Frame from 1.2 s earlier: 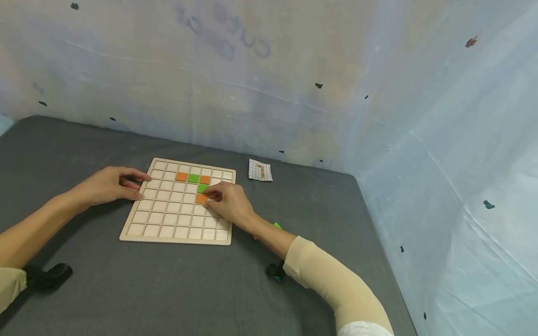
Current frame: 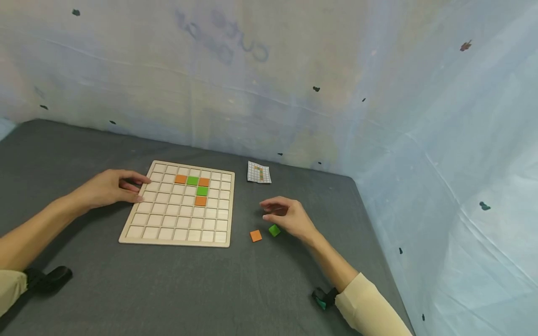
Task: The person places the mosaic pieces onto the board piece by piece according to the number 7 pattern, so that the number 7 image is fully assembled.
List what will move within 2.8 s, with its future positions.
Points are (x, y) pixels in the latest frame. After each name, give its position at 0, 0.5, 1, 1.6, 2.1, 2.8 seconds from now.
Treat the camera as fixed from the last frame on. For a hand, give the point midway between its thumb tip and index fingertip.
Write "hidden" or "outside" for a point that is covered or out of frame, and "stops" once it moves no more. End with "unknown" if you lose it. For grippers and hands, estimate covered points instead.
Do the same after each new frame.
green square mosaic tile: (274, 231) (274, 231) (273, 232) (273, 226) (262, 215) (232, 204)
right hand: (260, 212) (273, 227) (269, 232) (269, 227) (259, 217) (228, 206)

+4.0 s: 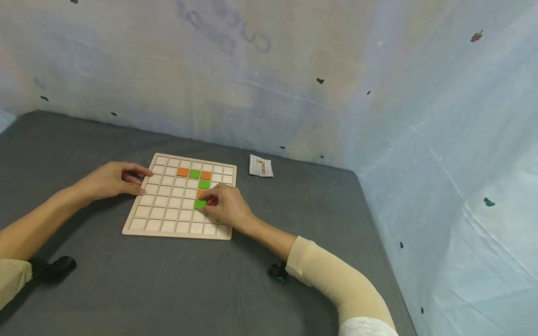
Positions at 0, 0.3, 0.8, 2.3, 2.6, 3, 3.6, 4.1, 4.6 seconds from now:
orange square mosaic tile: hidden hidden hidden (257, 229) (257, 229) (252, 221) (238, 211) (217, 209) (202, 214)
right hand: (195, 206) (196, 206) (202, 205) (253, 230) (251, 230) (246, 223) (233, 212) (213, 211) (197, 215)

